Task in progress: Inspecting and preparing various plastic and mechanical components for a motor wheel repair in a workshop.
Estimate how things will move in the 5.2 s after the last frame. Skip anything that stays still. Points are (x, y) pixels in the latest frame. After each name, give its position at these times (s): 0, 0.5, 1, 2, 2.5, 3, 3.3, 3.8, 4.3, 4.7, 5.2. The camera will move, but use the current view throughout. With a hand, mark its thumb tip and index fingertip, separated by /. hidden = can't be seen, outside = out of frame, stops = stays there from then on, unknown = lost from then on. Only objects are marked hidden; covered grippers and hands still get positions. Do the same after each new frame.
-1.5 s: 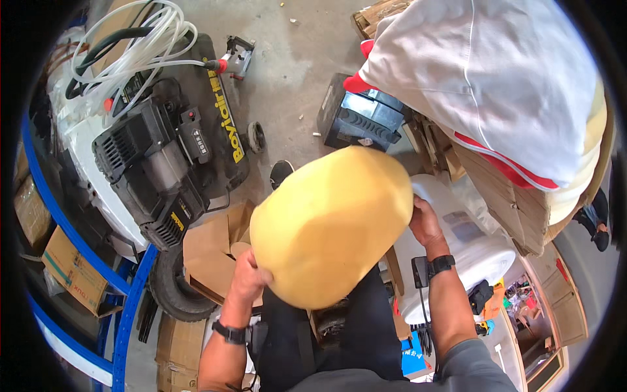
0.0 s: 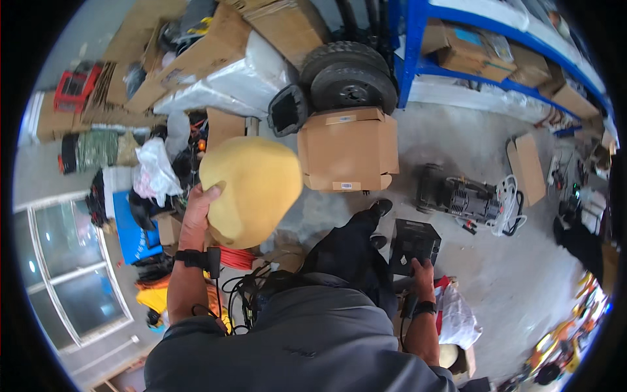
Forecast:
yellow foam seat cushion: (249, 190) (221, 262) (229, 256) (226, 276) (246, 267) (245, 228) (281, 206) (286, 195) stops
black battery box: (414, 248) (408, 245) (372, 244) (275, 194) (292, 195) (282, 186) hidden hidden hidden hidden hidden
left hand: (218, 190)/(224, 179) (190, 269)/(195, 262) (203, 258)/(213, 254) (212, 297)/(227, 302) (232, 284)/(245, 291) (236, 248)/(243, 247) (277, 236)/(286, 233) (310, 232)/(312, 238) (272, 252)/(271, 251) (249, 216)/(248, 221) (285, 211)/(283, 216)
right hand: (416, 260)/(415, 263) (399, 254)/(410, 252) (359, 253)/(369, 250) (283, 211)/(284, 200) (298, 205)/(299, 197) (280, 188)/(291, 187) (286, 176)/(293, 166) (298, 189)/(292, 173) (338, 205)/(351, 205) (379, 263)/(381, 269) (415, 285)/(412, 282)

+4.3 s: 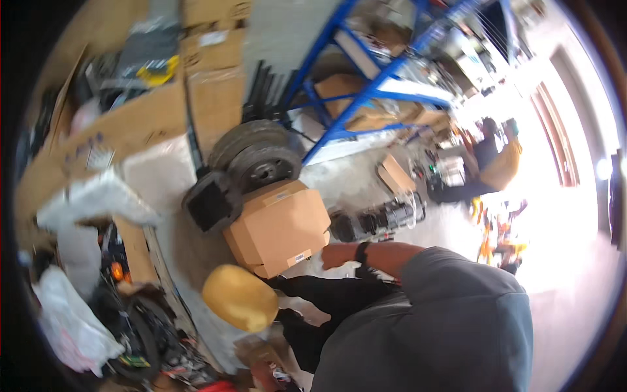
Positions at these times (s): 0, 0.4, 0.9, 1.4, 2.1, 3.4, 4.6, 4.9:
left hand: (267, 358)/(265, 358) (232, 335)/(233, 341) (290, 300)/(290, 307) (346, 242)/(341, 245) (346, 222)/(342, 227) (362, 258)/(361, 262) (313, 328)/(311, 327) (307, 331)/(307, 337)
right hand: (325, 269)/(332, 264) (377, 289)/(379, 292) (404, 285)/(399, 285) (419, 289)/(416, 291) (427, 265)/(424, 266) (430, 233)/(426, 235) (409, 185)/(405, 182) (442, 120)/(440, 111)

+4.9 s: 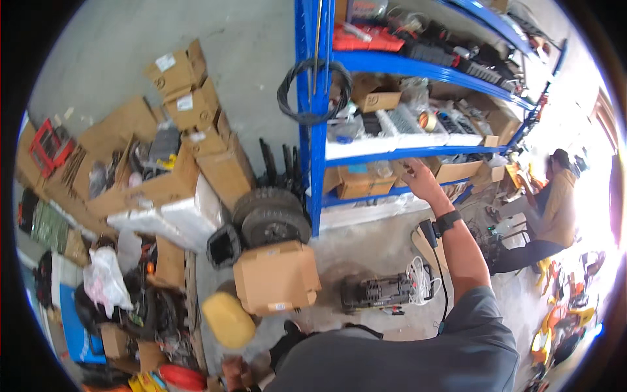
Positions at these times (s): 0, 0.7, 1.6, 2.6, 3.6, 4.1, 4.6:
bundle of white zip ties: (358, 32) (358, 32) (298, 125) (199, 290) (225, 300) (227, 306) (234, 299)
left hand: (242, 362)/(241, 366) (210, 348)/(207, 345) (198, 309)/(192, 304) (205, 303)/(206, 300) (225, 308)/(220, 304) (225, 305)/(221, 303) (230, 304)/(229, 298)
right hand: (396, 175)/(397, 163) (368, 49)/(367, 34) (362, 168)/(355, 164) (217, 286)/(203, 240) (234, 301)/(230, 292) (240, 300)/(235, 293) (243, 294)/(239, 286)

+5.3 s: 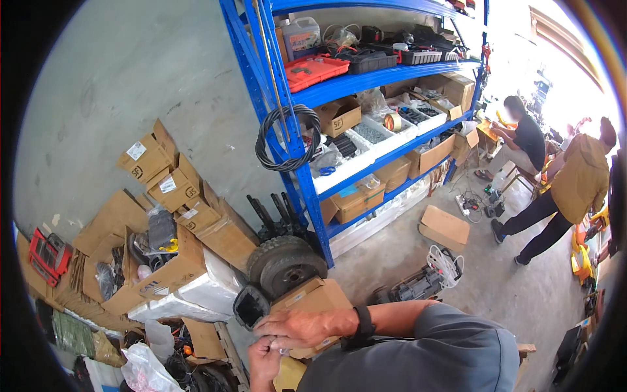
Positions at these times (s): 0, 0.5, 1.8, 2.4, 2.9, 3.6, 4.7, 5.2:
bundle of white zip ties: (278, 346) (270, 335) (245, 331) (255, 332) (266, 333) (267, 343) (263, 335) (258, 332)
left hand: (280, 342)/(283, 339) (270, 338)/(270, 329) (245, 333)/(237, 319) (253, 336)/(248, 324) (272, 338)/(265, 330) (271, 345)/(263, 336) (266, 336)/(257, 324) (264, 338)/(256, 326)
right hand: (277, 345)/(264, 333) (272, 342)/(250, 314) (295, 338)/(286, 338) (277, 330)/(277, 331) (273, 331)/(274, 329) (272, 337)/(271, 335) (273, 330)/(271, 328) (275, 334)/(274, 333)

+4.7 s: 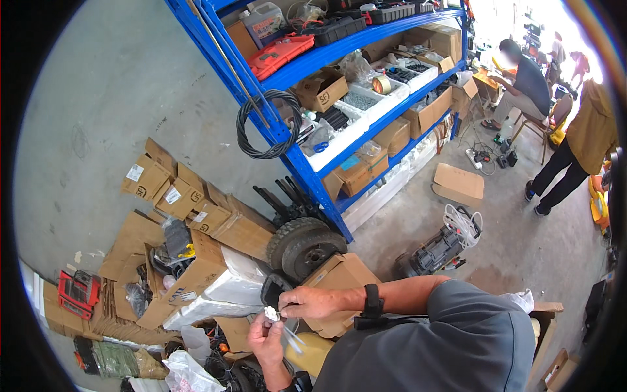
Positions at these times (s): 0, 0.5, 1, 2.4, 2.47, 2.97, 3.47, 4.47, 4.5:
bundle of white zip ties: (278, 321) (272, 319) (265, 328) (270, 275) (270, 271) (317, 117) (306, 27) (280, 49) (280, 49)
single white zip tie: hidden hidden hidden (262, 291) (259, 290) (268, 263) hidden hidden hidden
left hand: (280, 322)/(270, 311) (277, 325)/(269, 313) (272, 331)/(267, 324) (246, 272)/(237, 269) (239, 268)/(234, 265) (283, 268)/(277, 259) (277, 306)/(276, 304) (273, 318)/(278, 320) (273, 318)/(278, 320)
right hand: (285, 316)/(284, 313) (287, 319)/(287, 318) (290, 322)/(291, 320) (313, 281)/(312, 282) (318, 273)/(317, 275) (375, 130)/(369, 129) (334, 38)/(329, 35) (349, 184)/(354, 181) (358, 195)/(362, 193)

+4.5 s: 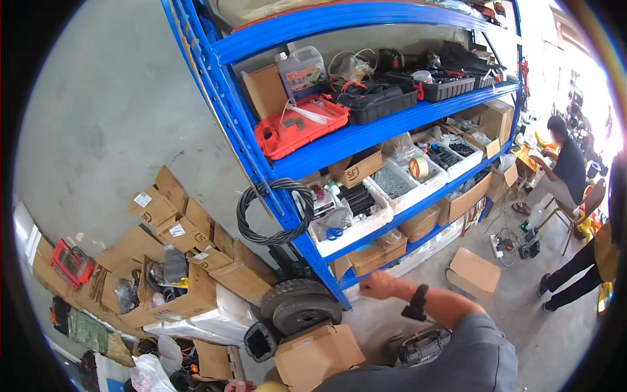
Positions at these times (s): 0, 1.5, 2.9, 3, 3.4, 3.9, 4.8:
left hand: (240, 382)/(245, 384) outside outside outside outside outside outside
right hand: (359, 291)/(364, 288) (390, 345)/(387, 345) (396, 352)/(394, 353) (396, 350)/(396, 350) (386, 348)/(387, 348) (351, 365)/(353, 364) (224, 366)/(224, 365)

